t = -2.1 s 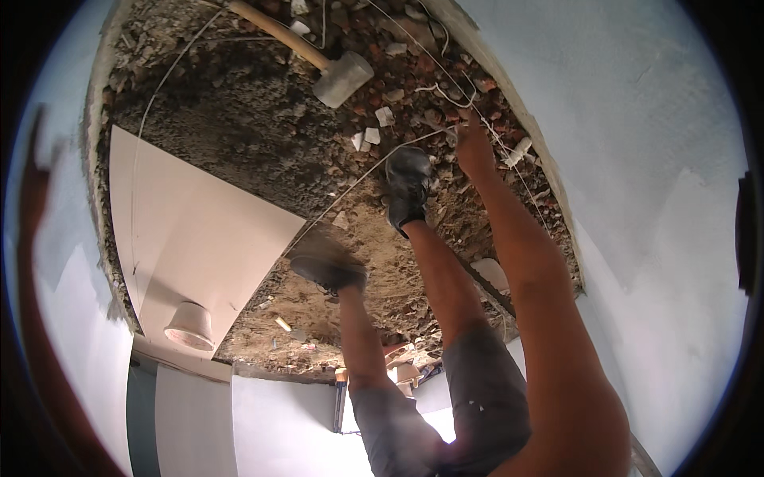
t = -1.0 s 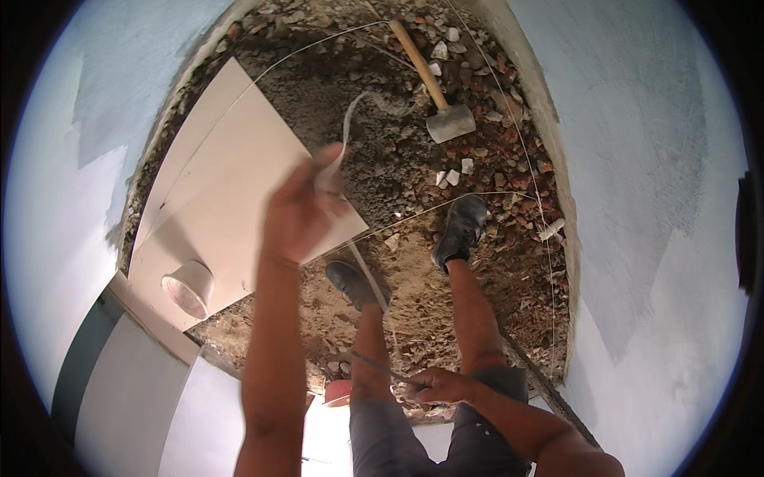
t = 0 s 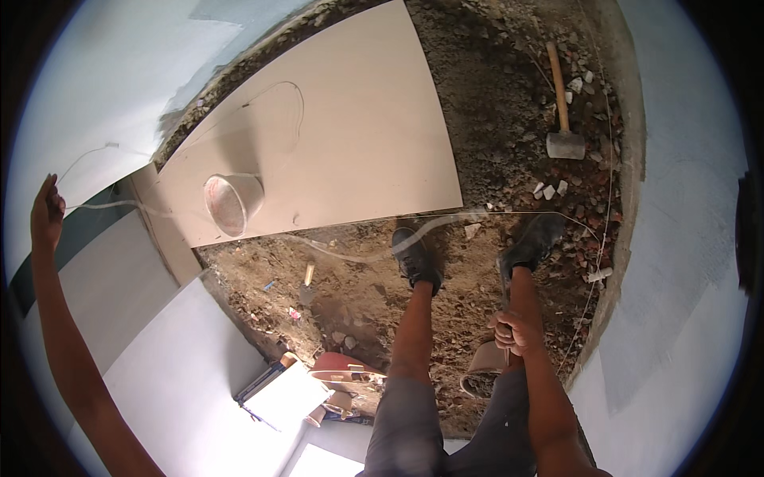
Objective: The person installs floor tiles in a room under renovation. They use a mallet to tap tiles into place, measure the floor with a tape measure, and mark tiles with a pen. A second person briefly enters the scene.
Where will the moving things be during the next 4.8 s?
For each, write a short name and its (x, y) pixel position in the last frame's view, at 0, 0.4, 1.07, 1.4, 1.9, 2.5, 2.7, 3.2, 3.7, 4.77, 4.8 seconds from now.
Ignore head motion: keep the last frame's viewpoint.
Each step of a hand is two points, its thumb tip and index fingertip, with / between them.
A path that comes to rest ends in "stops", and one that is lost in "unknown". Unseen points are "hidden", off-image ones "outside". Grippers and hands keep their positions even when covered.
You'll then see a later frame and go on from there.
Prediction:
spool of white string: (599, 274) (599, 274) (599, 274) (599, 274) (600, 275) (505, 327) (461, 367) (366, 413) outside outside outside
thin metal rod: (506, 312) (516, 291) (560, 277) (578, 275) (589, 265) (501, 336) (434, 351) (400, 346) (508, 371) hidden hidden
loose length of white string: (155, 212) (280, 106) (320, 90) stops
left hand: (51, 181)/(58, 175) (99, 148)/(108, 151) (180, 129)/(180, 129) (372, 301)/(366, 288) (446, 324)/(435, 320) (459, 330)/(455, 320) (411, 325)/(453, 343) (379, 413)/(385, 398) (235, 467)/(244, 457) outside outside
right hand: (501, 312)/(492, 319) (512, 302)/(501, 307) (547, 284)/(537, 289) (576, 281)/(576, 282) (583, 273)/(587, 272) (498, 349)/(487, 344) (454, 389)/(439, 382) (420, 368)/(412, 363) (511, 391)/(505, 393) (478, 308)/(490, 321) (446, 317)/(457, 332)

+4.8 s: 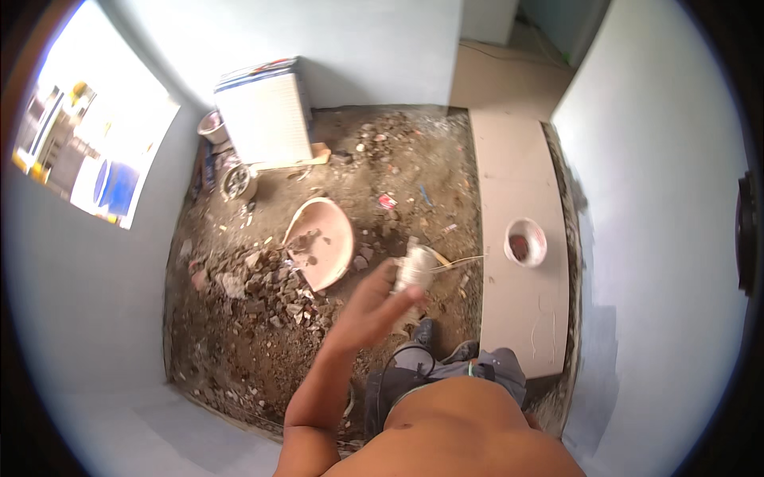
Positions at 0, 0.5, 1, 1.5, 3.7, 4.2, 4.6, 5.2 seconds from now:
spool of white string: (415, 270) (421, 302) (431, 202) (411, 77) (382, 83) (480, 68) (505, 103) (504, 128)
thin metal rod: hidden (524, 302) (412, 217) (359, 123) outside (491, 60) (512, 92) (507, 116)
left hand: (413, 289)/(413, 270) (431, 313)/(420, 302) (409, 226)/(404, 213) (386, 96)/(382, 101) (384, 88)/(382, 95) (481, 71)/(475, 72) outside outside
right hand: (516, 415)/(515, 420) (531, 311)/(529, 316) (455, 238)/(453, 256) (387, 156)/(369, 168) outside (487, 64)/(492, 71) (506, 99)/(512, 101) (506, 123)/(507, 126)

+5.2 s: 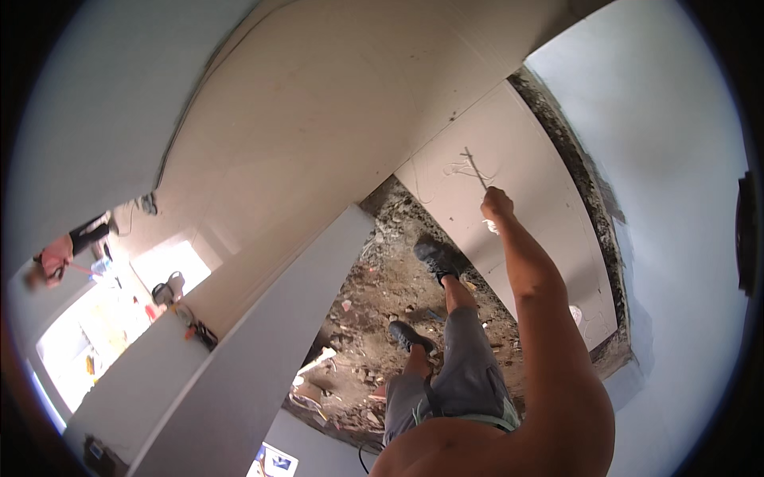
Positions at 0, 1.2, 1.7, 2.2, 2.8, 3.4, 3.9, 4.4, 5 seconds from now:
spool of white string: (491, 223) (405, 106) stops
thin metal rod: (479, 174) (398, 93) stops
right hand: (488, 203)/(488, 199) (418, 192)/(429, 180) (450, 295)/(450, 295) (451, 371)/(449, 374) (422, 401)/(419, 401) (507, 411)/(508, 402) (428, 409)/(425, 405) (455, 432)/(454, 429) (484, 441)/(482, 440)

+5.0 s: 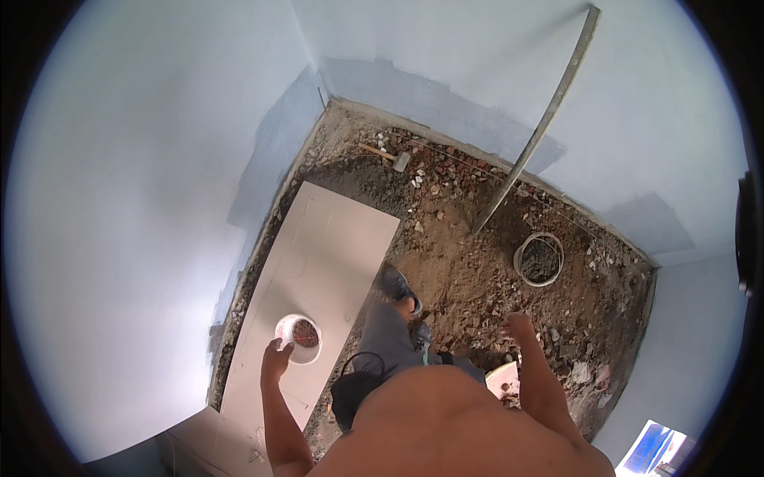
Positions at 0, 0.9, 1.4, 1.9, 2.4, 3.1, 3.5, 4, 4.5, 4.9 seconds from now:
rubber mallet with wooden handle: (389, 156) (389, 156) (386, 157) (407, 140) (442, 113) (280, 331) (271, 409) (327, 355) (295, 422) (208, 463)
left hand: (292, 343)/(279, 339) (192, 66)/(187, 49) unknown
right hand: (506, 316)/(504, 321) (456, 188)/(458, 191) (393, 163)/(396, 160) (420, 170)/(421, 166) (422, 155)/(430, 160) (278, 319)/(278, 322) (278, 401)/(276, 398) (325, 349)/(326, 350) (304, 411)/(306, 411) (213, 455)/(218, 453)

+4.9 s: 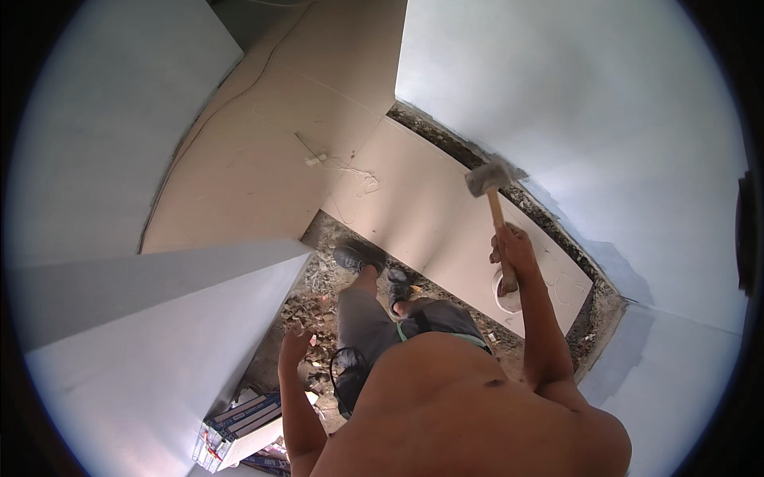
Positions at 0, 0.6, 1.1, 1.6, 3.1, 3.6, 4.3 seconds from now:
rubber mallet with wooden handle: (498, 219) (542, 84) (452, 93) (442, 130) (443, 129) (438, 138) (433, 128)
left hand: (312, 329)/(299, 324) (303, 259)/(292, 256) (365, 226)/(351, 236) (371, 199)/(371, 223) (362, 212)/(363, 241) (361, 211)/(367, 229) (362, 216)/(362, 248)
right hand: (500, 226)/(496, 231) (532, 76)/(531, 86) (447, 92)/(451, 95) (441, 132)/(446, 136) (440, 134)/(442, 142) (436, 142)/(438, 149) (433, 132)/(437, 138)

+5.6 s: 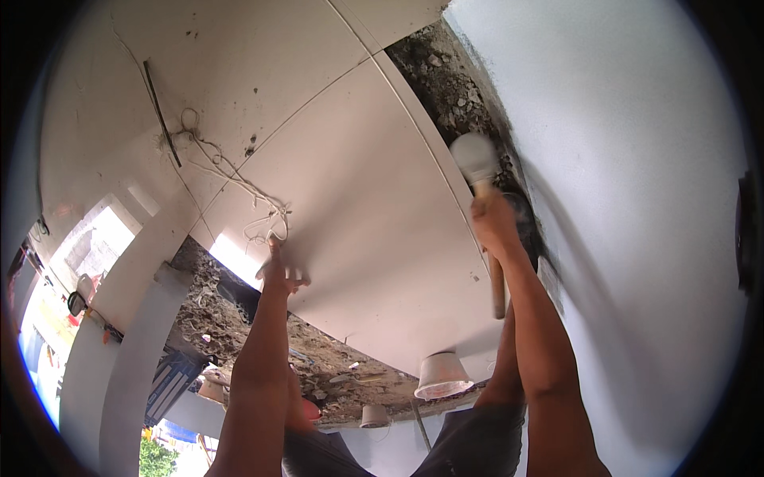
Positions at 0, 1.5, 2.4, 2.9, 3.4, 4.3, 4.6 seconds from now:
rubber mallet with wooden handle: (486, 209) (493, 189) (492, 186) (478, 196) (475, 183) (521, 161) (530, 159)
left hand: (270, 241)/(264, 280) (267, 244)/(275, 258) (266, 246)/(273, 262) (266, 247)/(275, 260) (265, 244)/(274, 259) (232, 231)/(209, 237) (232, 225)/(202, 232)
right hand: (470, 193)/(481, 192) (484, 190)/(490, 182) (481, 188)/(488, 182) (479, 193)/(485, 183) (475, 196)/(480, 187) (515, 174)/(517, 171) (519, 167)/(522, 163)

